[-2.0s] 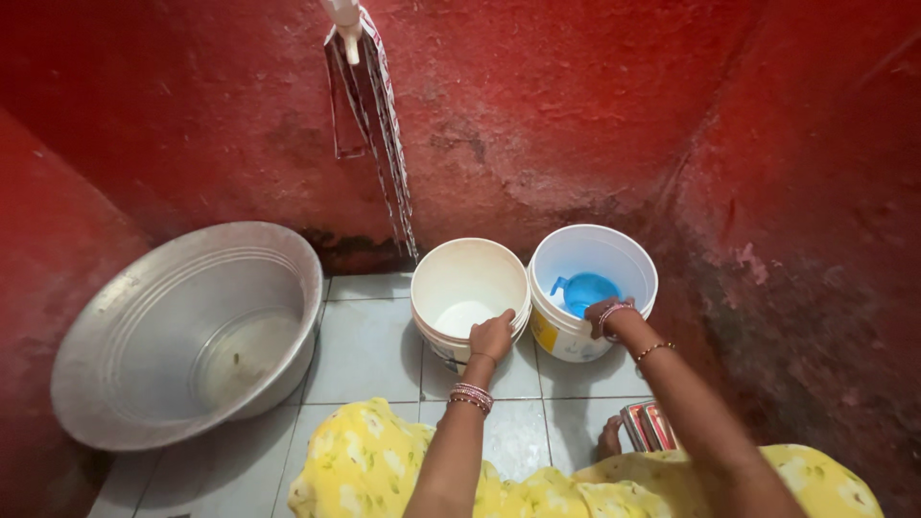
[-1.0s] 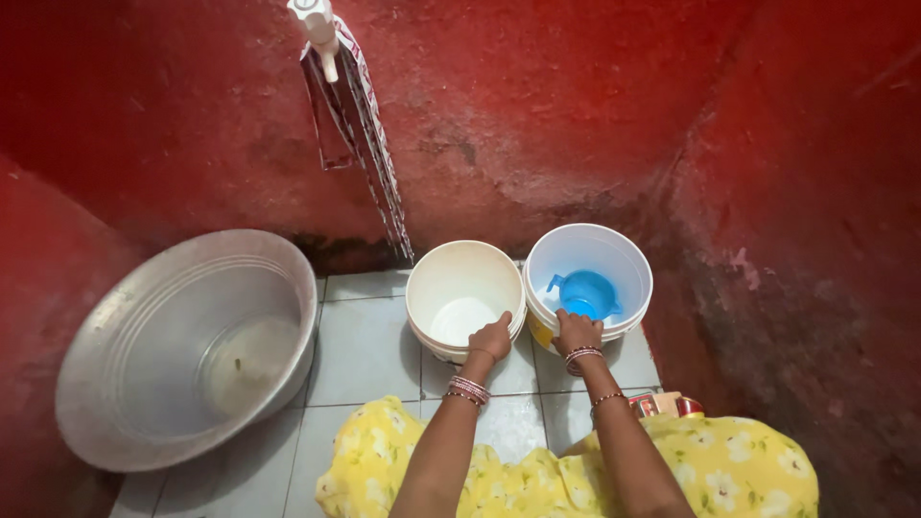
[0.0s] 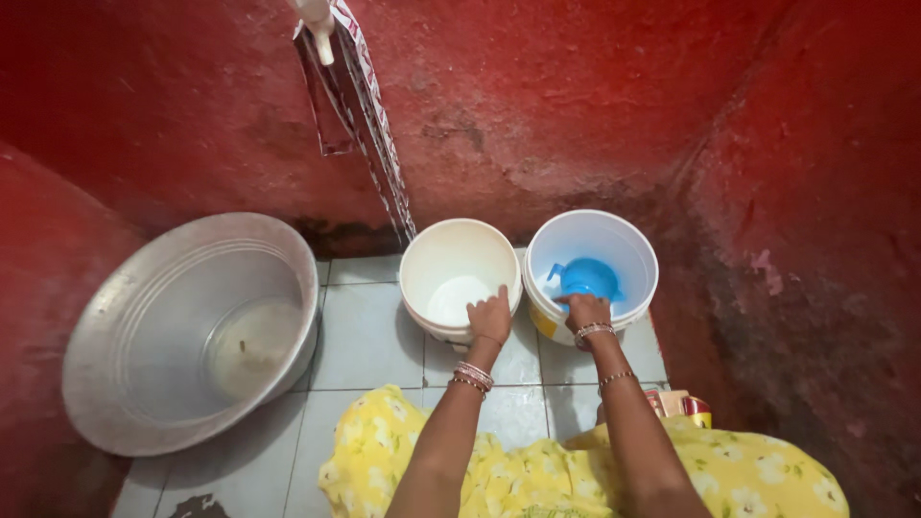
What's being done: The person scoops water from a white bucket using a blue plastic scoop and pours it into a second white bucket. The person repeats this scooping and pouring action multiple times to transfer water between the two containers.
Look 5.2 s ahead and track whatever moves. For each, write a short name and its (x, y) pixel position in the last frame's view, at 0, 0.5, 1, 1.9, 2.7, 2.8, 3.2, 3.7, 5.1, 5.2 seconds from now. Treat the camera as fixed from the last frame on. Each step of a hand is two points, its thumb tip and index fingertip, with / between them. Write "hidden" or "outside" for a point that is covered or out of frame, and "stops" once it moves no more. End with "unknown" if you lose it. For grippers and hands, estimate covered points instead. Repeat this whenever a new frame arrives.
blue plastic scoop: (589, 281) (589, 281) (589, 281) (592, 230) (568, 250) (570, 225) (460, 236) (445, 244) (453, 253) (453, 256)
left hand: (499, 303)/(501, 291) (515, 321)/(505, 310) (539, 300)/(522, 282) (539, 315)/(517, 274) (541, 314)/(519, 272) (541, 314)/(519, 272) (542, 313)/(531, 300) (548, 311)/(525, 268) stops
right hand: (575, 314)/(554, 301) (552, 338)/(551, 321) (532, 314)/(527, 287) (547, 273)/(567, 270) (534, 289)/(547, 277) (536, 277)/(547, 260) (488, 291)/(479, 275) (461, 309)/(455, 287) (440, 309)/(440, 279) (441, 308)/(447, 284)

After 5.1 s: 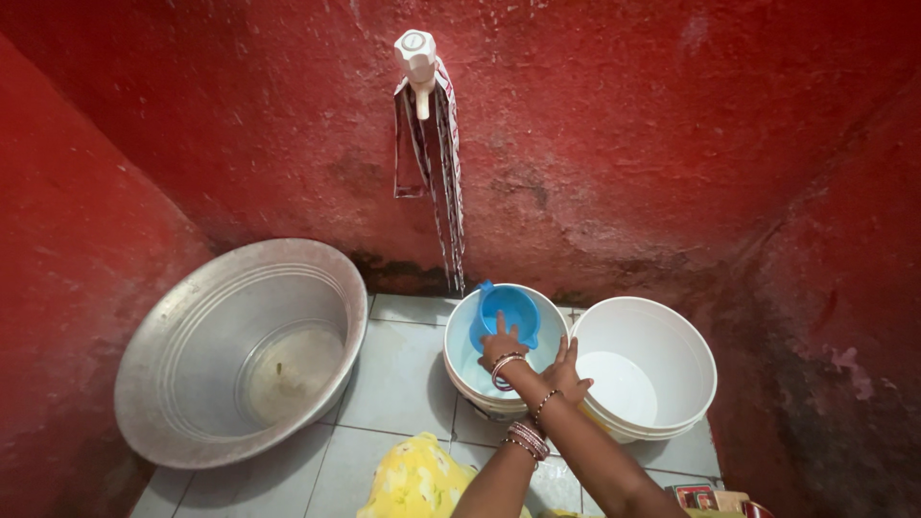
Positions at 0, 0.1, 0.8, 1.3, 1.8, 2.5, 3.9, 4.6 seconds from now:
blue plastic scoop: (507, 315) (506, 318) (666, 349) (649, 378) (582, 285) (532, 357) (642, 374) (662, 347)
cream bucket with blue label: (502, 348) (502, 348) (502, 348) (502, 348) (502, 348) (502, 348) (502, 348) (437, 363)
left hand: (590, 386)/(570, 339) (592, 384)/(571, 336) (621, 372)/(643, 344) (620, 393)/(624, 380) (544, 327)/(547, 319) (521, 379)/(520, 361) (536, 368)/(554, 345) (443, 425)/(438, 424)
right hand: (481, 368)/(485, 337) (482, 367)/(490, 343) (620, 365)/(629, 367) (618, 387)/(619, 390) (558, 342)/(557, 327) (528, 377)/(524, 369) (638, 370)/(647, 357) (565, 391)/(575, 364)

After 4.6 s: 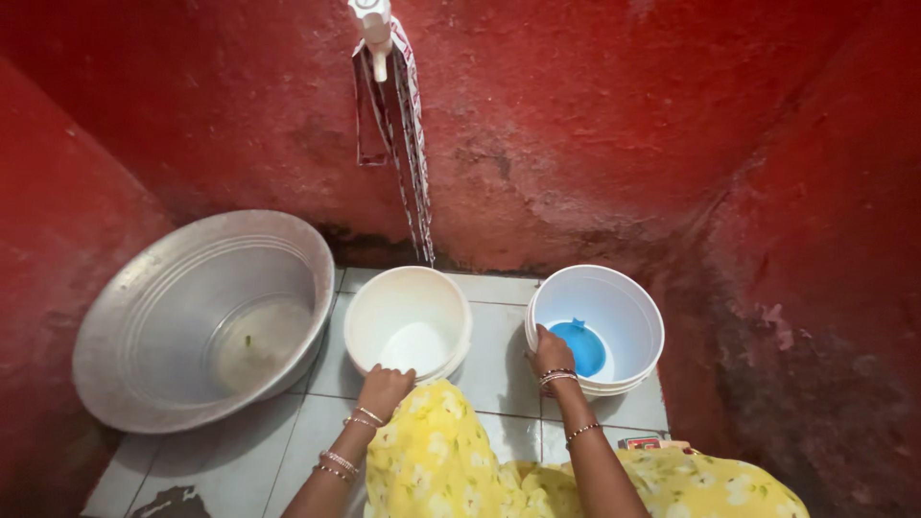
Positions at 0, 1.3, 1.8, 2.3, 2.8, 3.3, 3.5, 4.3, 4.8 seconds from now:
cream bucket with blue label: (407, 328) (372, 352) (413, 319) (501, 291) (425, 301) (426, 298) (480, 280) (568, 287) (632, 291)
white bucket with yellow label: (594, 329) (590, 309) (621, 291) (624, 298) (620, 298) (607, 317) (580, 363) (575, 415) (524, 343)
left hand: (412, 386)/(407, 384) (396, 412)/(394, 400) (421, 379)/(431, 367) (486, 320)/(493, 299) (421, 346)/(416, 345) (470, 312)/(472, 306) (511, 306)/(514, 305) (543, 476)/(543, 461) (516, 407)/(521, 393)
right hand: (529, 353)/(539, 328) (591, 364)/(597, 345) (578, 334)/(595, 311) (594, 331)/(618, 303) (589, 331)/(608, 310) (578, 360)/(572, 342) (549, 394)/(553, 396) (600, 331)/(605, 330) (620, 334)/(622, 325)

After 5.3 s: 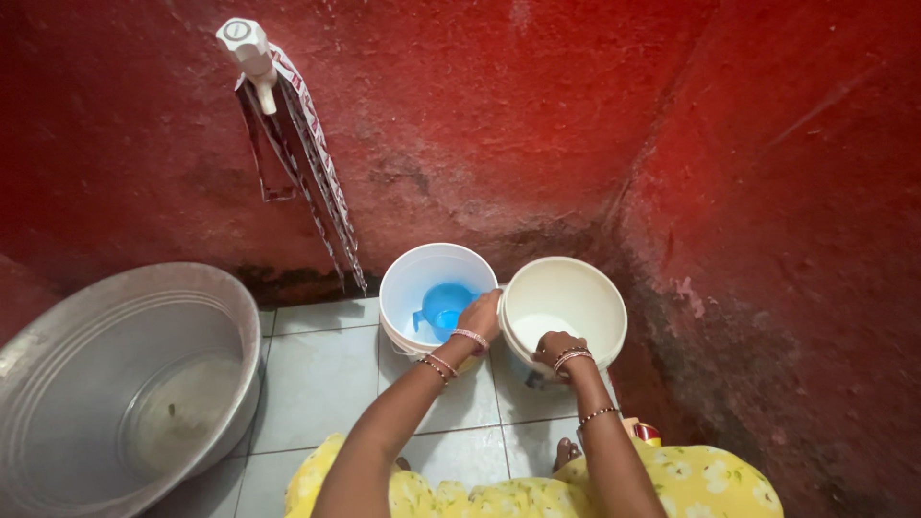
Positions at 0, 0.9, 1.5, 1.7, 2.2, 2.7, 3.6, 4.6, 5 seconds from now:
cream bucket with blue label: (563, 318) (566, 325) (506, 310) (503, 309) (551, 288) (554, 294) (563, 358) (549, 336) (542, 305)
white bucket with yellow label: (437, 304) (438, 303) (342, 358) (339, 358) (342, 358) (424, 315) (431, 328) (420, 339) (411, 315)
left hand: (497, 313)/(499, 296) (470, 328)/(470, 318) (412, 336)/(392, 320) (424, 339)/(388, 319) (419, 337)/(392, 320) (461, 340)/(473, 325) (494, 330)/(488, 317) (425, 388)/(436, 380) (436, 351)/(442, 329)
right hand: (533, 357)/(539, 353) (520, 352)/(506, 316) (499, 358)/(493, 320) (493, 353)/(498, 338) (553, 322)/(557, 306) (548, 337)/(556, 311) (504, 362)/(517, 333) (518, 366)/(498, 346) (532, 347)/(527, 316)

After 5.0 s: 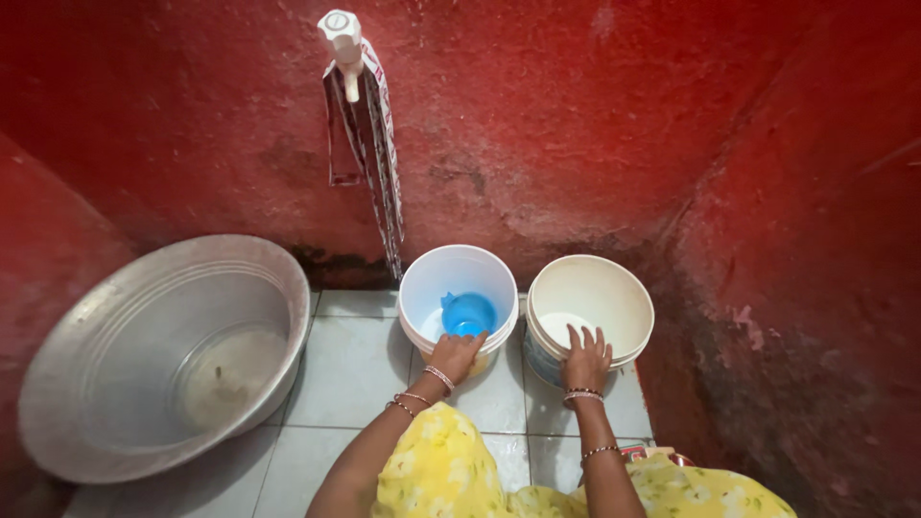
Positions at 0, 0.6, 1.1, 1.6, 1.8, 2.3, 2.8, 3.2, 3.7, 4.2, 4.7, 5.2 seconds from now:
blue plastic scoop: (468, 315) (479, 299) (499, 230) (606, 227) (640, 255) (597, 297) (598, 293) (611, 226) (471, 277) (467, 296) (447, 300) (585, 222)
left hand: (476, 348)/(484, 327) (458, 329)/(463, 323) (476, 286)/(474, 288) (573, 318)/(572, 311) (581, 328)/(582, 325) (507, 343)/(529, 307) (560, 328)/(570, 319) (563, 272)/(586, 232) (451, 299)/(457, 297) (459, 336)/(461, 331) (459, 329)/(458, 325) (557, 294)/(557, 290)
right hand: (572, 357)/(570, 326) (555, 377)/(566, 345) (544, 367)/(557, 331) (572, 332)/(599, 294) (586, 323)/(593, 313) (567, 341)/(570, 335) (565, 341)/(568, 337) (585, 276)/(586, 260) (480, 326)/(469, 310) (488, 358)/(477, 337) (484, 359)/(475, 335) (568, 289)/(573, 264)

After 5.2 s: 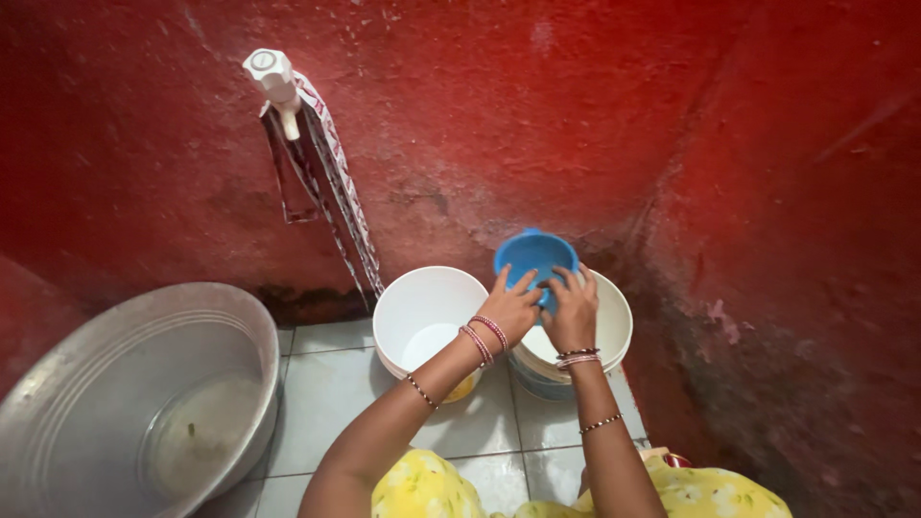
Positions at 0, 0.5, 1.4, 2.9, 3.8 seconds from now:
blue plastic scoop: (535, 266) (567, 345) (511, 256) (435, 377) (435, 377)
cream bucket with blue label: (570, 332) (570, 332) (570, 332) (589, 318) (569, 334)
white bucket with yellow label: (433, 329) (433, 329) (433, 329) (440, 360) (408, 350)
left hand: (531, 316)/(531, 311) (512, 376)/(531, 345) (507, 303)/(513, 259) (443, 408)/(453, 396) (430, 393)/(438, 379)
right hand: (542, 310)/(543, 284) (554, 359)/(562, 353) (514, 294)/(517, 295) (583, 344)/(583, 334) (545, 385)/(544, 365)

